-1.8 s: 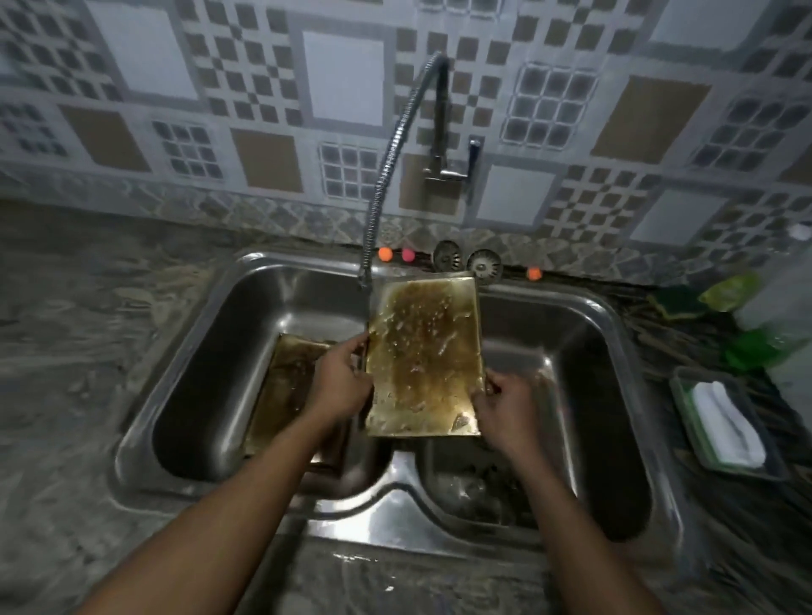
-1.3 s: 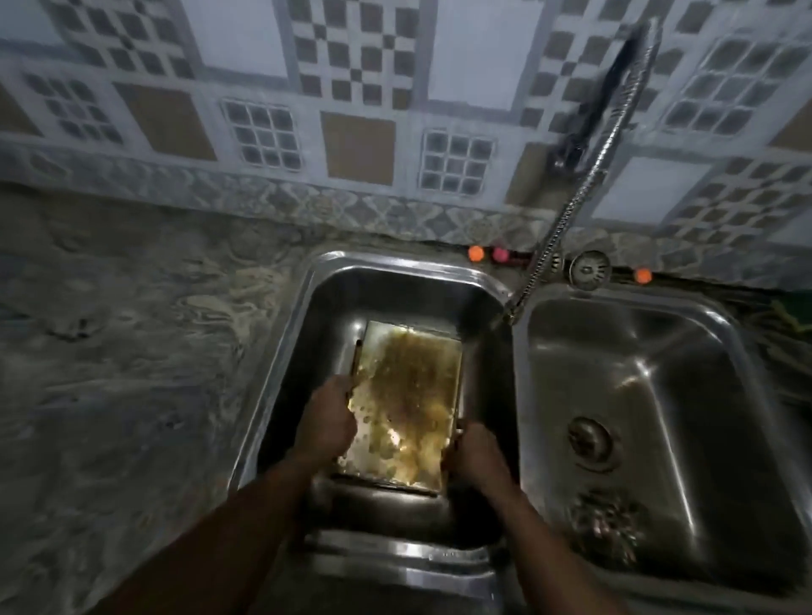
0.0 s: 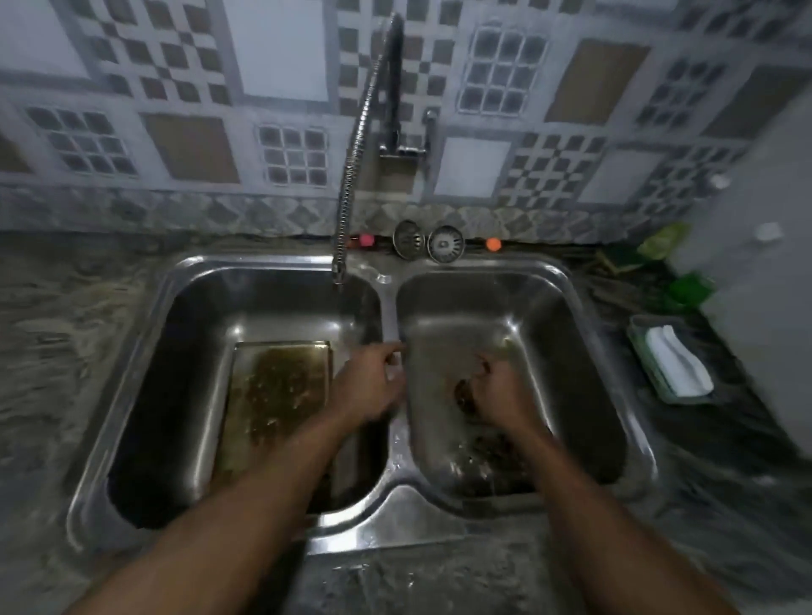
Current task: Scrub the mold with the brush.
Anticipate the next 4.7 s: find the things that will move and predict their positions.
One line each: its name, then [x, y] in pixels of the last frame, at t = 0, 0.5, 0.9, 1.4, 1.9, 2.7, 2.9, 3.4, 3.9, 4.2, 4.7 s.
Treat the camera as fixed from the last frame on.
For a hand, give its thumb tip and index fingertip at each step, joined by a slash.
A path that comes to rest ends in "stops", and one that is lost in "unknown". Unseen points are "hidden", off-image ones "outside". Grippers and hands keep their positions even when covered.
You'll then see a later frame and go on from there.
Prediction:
white scrub brush with green bristles: [676, 361] [676, 361] [676, 361] [676, 361] [670, 362] [589, 302] [586, 306] [584, 294] [578, 292] [580, 298] [578, 312]
flower-shaped metal cookie mold: hidden hidden hidden [534, 350] [557, 319] [547, 307] [548, 305] [553, 300] [544, 300] [534, 318] [518, 300]
left hand: [408, 370]/[405, 349] [482, 436]/[474, 415] [498, 440]/[491, 431] [528, 356]/[528, 345] [551, 322]/[553, 312] [555, 303]/[556, 290] [567, 302]/[553, 295] [580, 298]/[559, 287] [567, 299]/[552, 294] [552, 331]/[541, 307] [529, 311]/[516, 295]
right hand: [472, 377]/[473, 365] [526, 437]/[518, 424] [513, 463]/[509, 436] [532, 370]/[534, 333] [668, 347]/[675, 329] [600, 277]/[592, 248] [592, 277]/[586, 247] [587, 269]/[588, 234] [584, 268]/[585, 234] [586, 272]/[583, 243] [583, 282]/[575, 257]

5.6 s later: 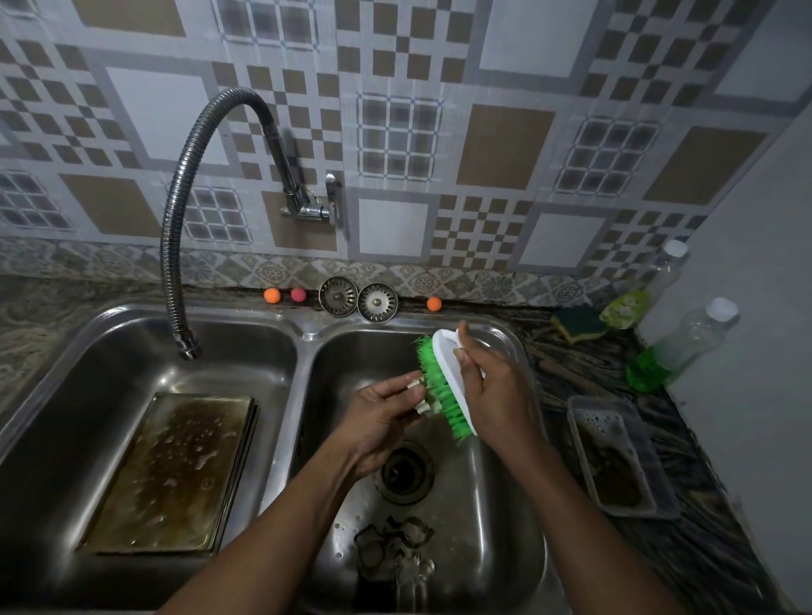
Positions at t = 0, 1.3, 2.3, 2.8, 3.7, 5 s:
white scrub brush with green bristles: [447, 383] [437, 399] [421, 402] [334, 436] [323, 453] [608, 446]
flower-shaped metal cookie mold: [422, 396] [420, 413] [379, 392] [173, 471] hidden [164, 499]
left hand: [424, 394]/[429, 378] [422, 406]/[431, 397] [384, 415]/[380, 385] [180, 484]/[173, 484] [227, 439]/[214, 431] [418, 539]/[419, 514]
right hand: [459, 354]/[459, 322] [448, 364]/[448, 338] [431, 369]/[431, 339] [340, 406]/[343, 378] [332, 427]/[343, 400] [613, 424]/[616, 407]

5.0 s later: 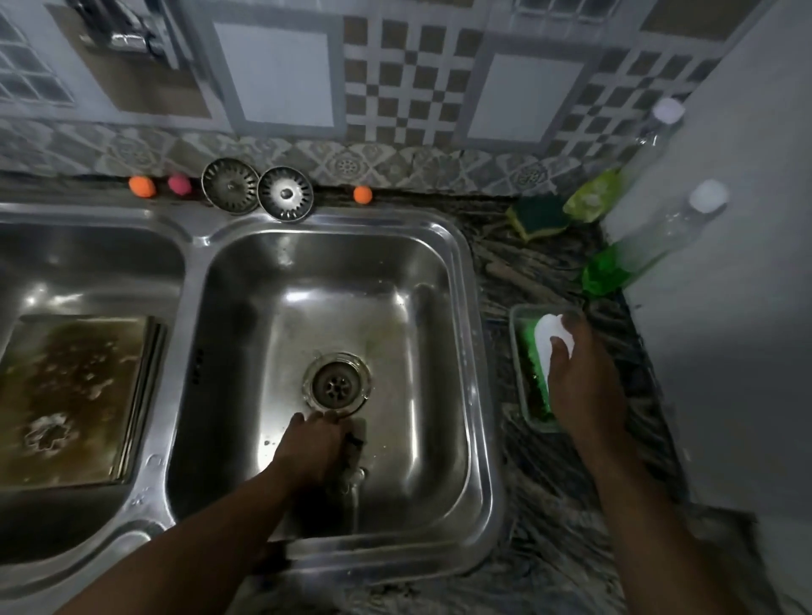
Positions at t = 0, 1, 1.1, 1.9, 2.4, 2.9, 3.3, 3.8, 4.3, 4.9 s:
white scrub brush with green bristles: [548, 361] [362, 344] [357, 328] [355, 304] [357, 319] [346, 327] [356, 347] [343, 351] [330, 332] [313, 335]
elongated metal cookie mold: hidden hidden hidden [327, 331] [317, 325] [322, 340] [329, 341] [320, 352] [310, 356] [298, 360]
left hand: [347, 454]/[351, 428] [355, 360]/[373, 317] [350, 355]/[371, 313] [325, 327]/[352, 296] [340, 329]/[329, 303] [318, 334]/[337, 327] [315, 322]/[342, 324] [316, 308]/[344, 310] [317, 312]/[342, 312] [304, 332]/[331, 326]
right hand: [557, 338]/[563, 319] [387, 300]/[383, 267] [379, 287]/[375, 248] [376, 264]/[380, 224] [375, 278]/[380, 239] [364, 288]/[367, 246] [368, 309]/[371, 271] [349, 318]/[343, 272] [344, 289]/[345, 249] [325, 297]/[329, 254]

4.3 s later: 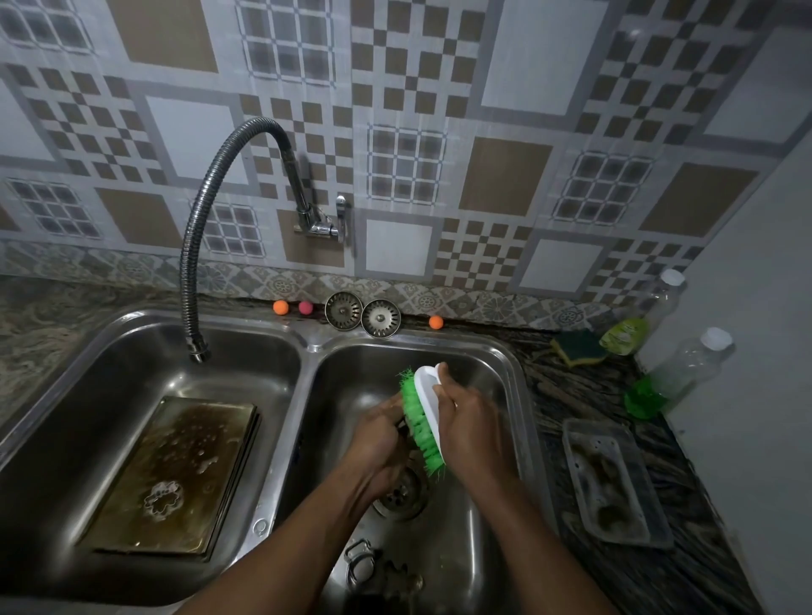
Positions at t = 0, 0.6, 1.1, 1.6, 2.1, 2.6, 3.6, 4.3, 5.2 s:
white scrub brush with green bristles: [425, 417] [414, 418] [366, 461] [339, 471] [363, 478] [435, 507] [439, 494] [435, 442] [438, 397]
elongated metal cookie mold: [406, 437] [396, 439] [165, 464] [174, 484] [183, 503] [192, 522] stops
rounded figure metal cookie mold: [360, 558] [360, 558] [360, 558] [360, 558] [360, 558] hidden hidden [410, 443] [415, 409]
left hand: [416, 401]/[434, 403] [407, 416]/[426, 414] [189, 471]/[184, 472] [178, 516]/[179, 517] [246, 465]/[243, 454] [376, 552]/[392, 529] [368, 585]/[385, 540] [416, 442]/[431, 428] [421, 395]/[435, 379]
right hand: [440, 385]/[440, 357] [427, 388]/[431, 359] [378, 432]/[383, 410] [351, 446]/[360, 431] [374, 452]/[384, 432] [446, 479]/[447, 452] [450, 466]/[451, 443] [447, 412]/[444, 385] [458, 365]/[456, 334]

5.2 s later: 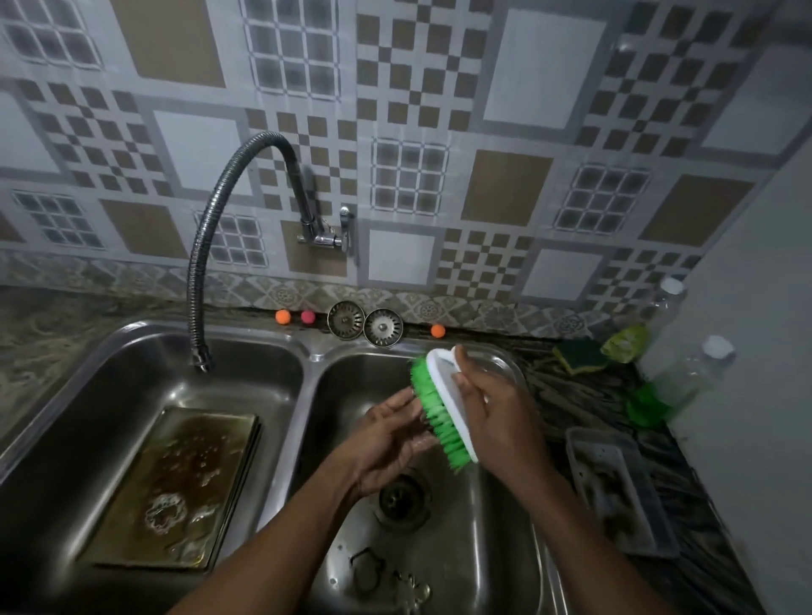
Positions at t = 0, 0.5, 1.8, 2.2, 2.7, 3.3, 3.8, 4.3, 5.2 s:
white scrub brush with green bristles: [444, 407] [457, 409] [439, 423] [435, 406] [424, 425] [446, 420] [421, 441] [374, 444] [306, 471]
rounded figure metal cookie mold: [420, 418] [426, 410] [407, 414] [407, 417] [400, 412] [404, 416] [398, 410] [328, 441] [170, 468]
left hand: [426, 404]/[440, 388] [429, 412]/[435, 384] [390, 384]/[427, 387] [396, 394]/[422, 400] [386, 387]/[417, 397] [379, 389]/[411, 393] [381, 388]/[416, 396] [314, 401]/[329, 423] [169, 481]/[161, 461]
right hand: [463, 375]/[460, 344] [473, 381]/[473, 352] [450, 396]/[455, 363] [447, 387]/[452, 349] [437, 402]/[435, 368] [448, 433]/[440, 391] [424, 430]/[419, 394] [382, 417]/[382, 381] [316, 448]/[325, 429]

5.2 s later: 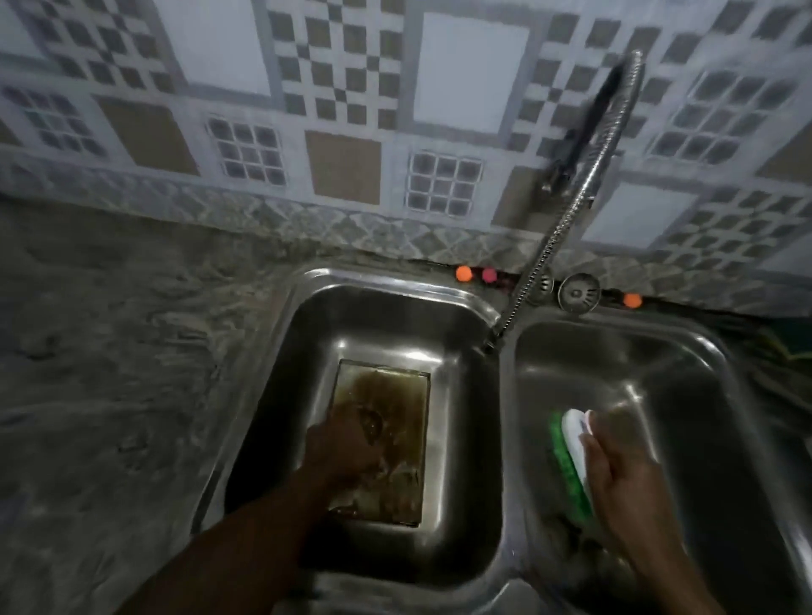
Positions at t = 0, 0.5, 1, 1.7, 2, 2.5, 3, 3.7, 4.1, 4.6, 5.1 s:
white scrub brush with green bristles: [574, 459] [575, 461] [690, 496] [697, 496] [710, 479] [772, 439] [757, 419] [737, 426] [744, 433] [755, 426] [743, 450]
small metal cookie mold: hidden hidden hidden hidden [644, 467] [739, 437] [719, 417] [706, 416] [690, 411] [695, 426] [693, 411]
left hand: [394, 445]/[366, 420] [410, 416]/[380, 391] [611, 502]/[592, 464] [594, 539]/[583, 520] [646, 483]/[638, 462] [756, 436]/[717, 415] [692, 414]/[707, 407] [704, 427]/[688, 402] [704, 427]/[678, 398] [696, 443]/[698, 413] [713, 419]/[666, 392]
right hand: [588, 438]/[583, 416] [591, 437]/[587, 414] [708, 474]/[705, 443] [704, 473]/[692, 446] [722, 456]/[711, 427] [796, 417]/[771, 374] [765, 396]/[753, 360] [744, 403]/[726, 366] [755, 407]/[746, 372] [763, 403]/[747, 365] [756, 420]/[748, 389]

